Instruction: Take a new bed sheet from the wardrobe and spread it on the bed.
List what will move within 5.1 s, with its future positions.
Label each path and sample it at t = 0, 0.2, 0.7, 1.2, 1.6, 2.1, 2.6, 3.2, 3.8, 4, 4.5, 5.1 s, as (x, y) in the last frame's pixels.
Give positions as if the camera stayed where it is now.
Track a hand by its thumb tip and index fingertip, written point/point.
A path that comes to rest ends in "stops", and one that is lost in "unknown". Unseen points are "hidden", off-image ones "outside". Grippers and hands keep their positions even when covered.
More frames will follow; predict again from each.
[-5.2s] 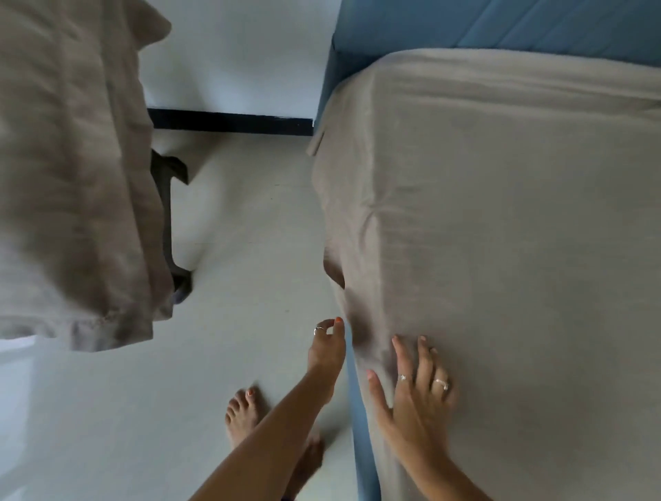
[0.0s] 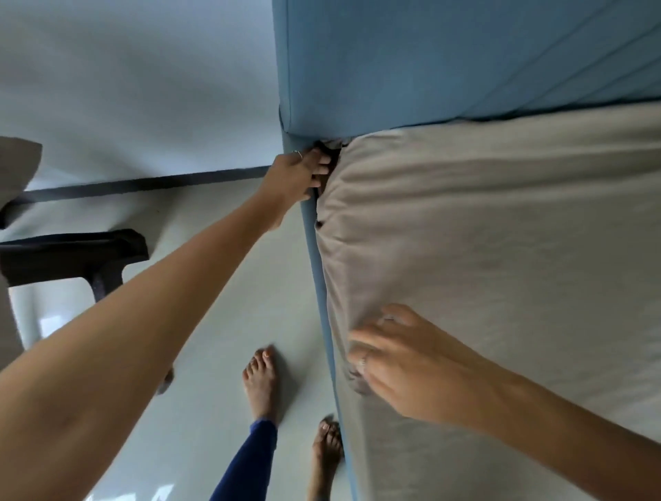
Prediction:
beige bed sheet: (506, 289) (523, 294) (602, 332) outside outside outside outside outside outside outside outside outside
left hand: (327, 141)/(335, 153) (353, 154)/(348, 162) (337, 148)/(322, 162) (476, 171)/(459, 172) (502, 173)/(534, 133) (513, 170)/(525, 140) (536, 139)/(505, 126) (381, 176)/(369, 147) (368, 141)/(349, 137) (366, 145)/(343, 143) (384, 163)/(349, 159) outside
right hand: (373, 365)/(376, 376) (403, 370)/(404, 381) (442, 409)/(434, 416) (634, 333)/(602, 305) outside (580, 152)/(586, 134) (541, 123)/(556, 103) (478, 166)/(470, 141) (405, 129)/(413, 111) (440, 145)/(425, 140) outside/(636, 232) outside

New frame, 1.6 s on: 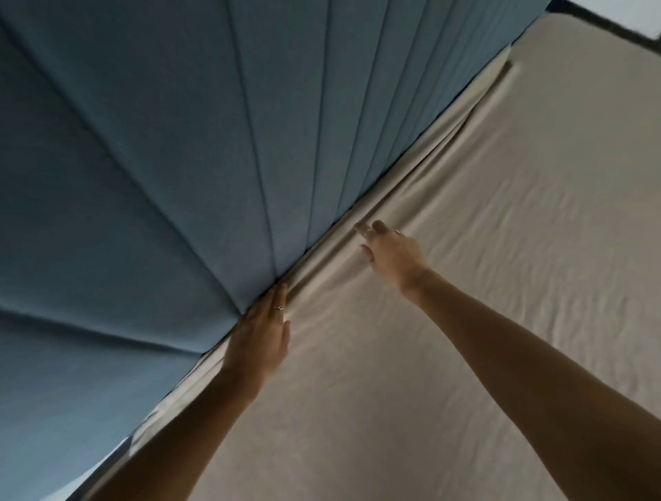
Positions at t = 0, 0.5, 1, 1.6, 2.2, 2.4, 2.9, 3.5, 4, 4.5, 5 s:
beige bed sheet: (485, 289) (431, 298) (438, 292) (404, 357) (399, 352) (398, 338) (461, 355) (483, 289) (475, 282) (499, 215) (502, 224)
left hand: (282, 340)/(279, 300) (280, 341)/(276, 310) (287, 298)/(271, 291) (170, 450)/(153, 425) (161, 405)/(149, 406) (167, 403)/(153, 408) (176, 424)/(151, 436) (387, 207)/(388, 180) (398, 210)/(389, 191) (389, 188)/(378, 184) (388, 199)/(403, 172)
right hand: (362, 242)/(355, 217) (320, 285)/(322, 262) (285, 282)/(297, 246) (232, 389)/(233, 350) (176, 383)/(190, 343) (207, 379)/(207, 366) (408, 309)/(397, 307) (419, 206)/(420, 178) (398, 186)/(394, 167) (385, 177)/(382, 173) (427, 162)/(415, 156)

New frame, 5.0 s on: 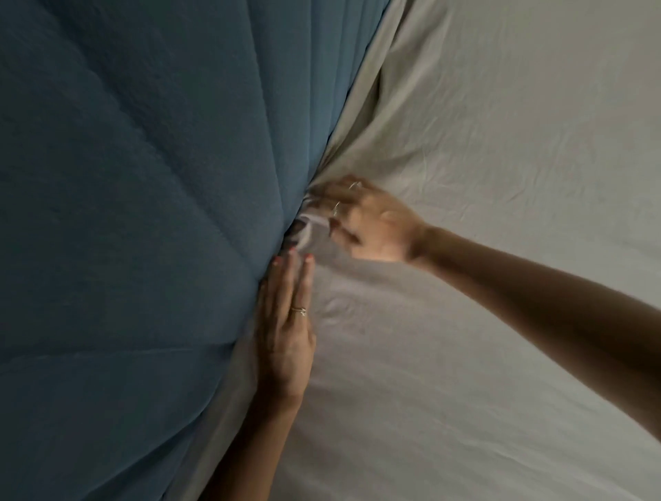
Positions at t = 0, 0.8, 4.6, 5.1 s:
beige bed sheet: (475, 300) (491, 166) hidden hidden
left hand: (292, 299)/(298, 256) (313, 291)/(302, 256) unknown
right hand: (333, 222)/(315, 206) (324, 152)/(316, 142) unknown

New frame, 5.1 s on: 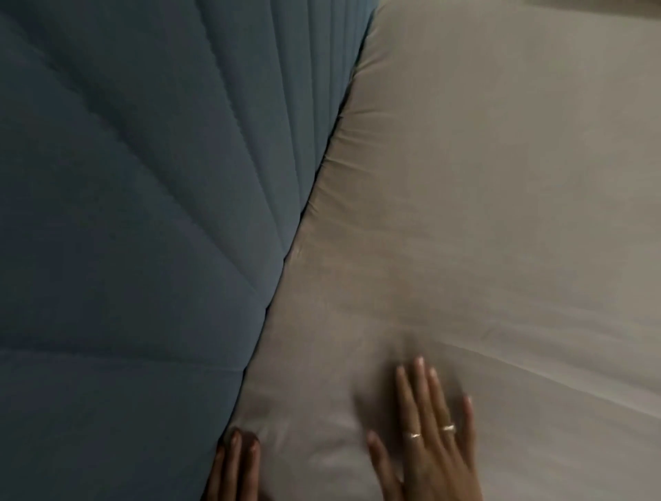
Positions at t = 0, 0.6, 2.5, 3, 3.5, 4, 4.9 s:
beige bed sheet: hidden (512, 427) hidden outside outside hidden hidden

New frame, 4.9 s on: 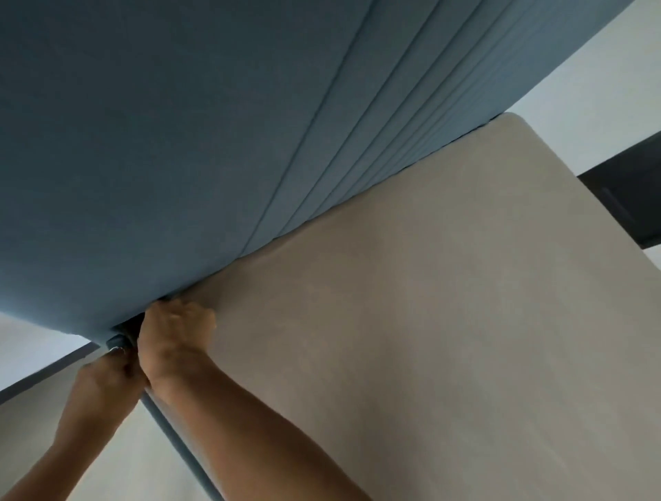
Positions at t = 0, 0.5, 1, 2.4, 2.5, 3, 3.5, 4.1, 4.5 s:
beige bed sheet: (454, 331) (450, 344) (445, 359) outside outside outside outside outside outside

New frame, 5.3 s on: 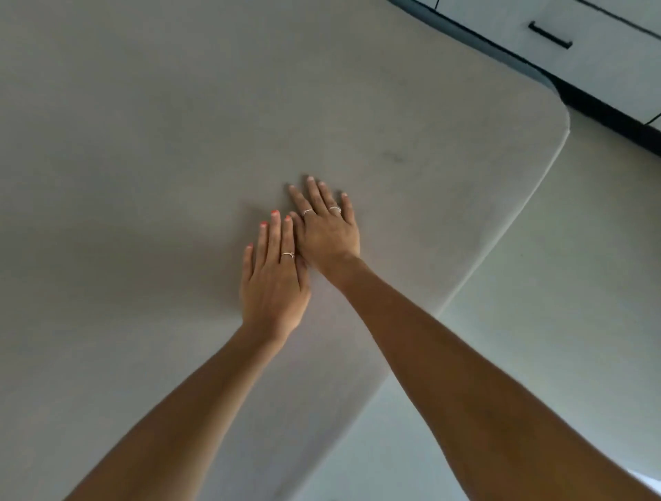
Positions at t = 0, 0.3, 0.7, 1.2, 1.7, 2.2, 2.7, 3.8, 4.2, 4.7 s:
beige bed sheet: (227, 186) (270, 155) (278, 122) (291, 106) (252, 141) (162, 187) (162, 187) (162, 187) (169, 171) (168, 138)
left hand: (296, 258)/(285, 225) (420, 300)/(408, 256) (378, 192)/(366, 160) (449, 209)/(440, 173) (379, 112)/(347, 113) (468, 105)/(443, 100) (499, 112)/(470, 110) (380, 46)/(349, 63) (314, 33)/(287, 58) outside/(264, 5)
right hand: (294, 212)/(293, 181) (439, 214)/(452, 186) (382, 163)/(391, 133) (522, 143)/(545, 127) (371, 78)/(356, 73) (476, 76)/(468, 74) (380, 110)/(357, 112) (335, 34)/(312, 28) (279, 30)/(250, 33) outside

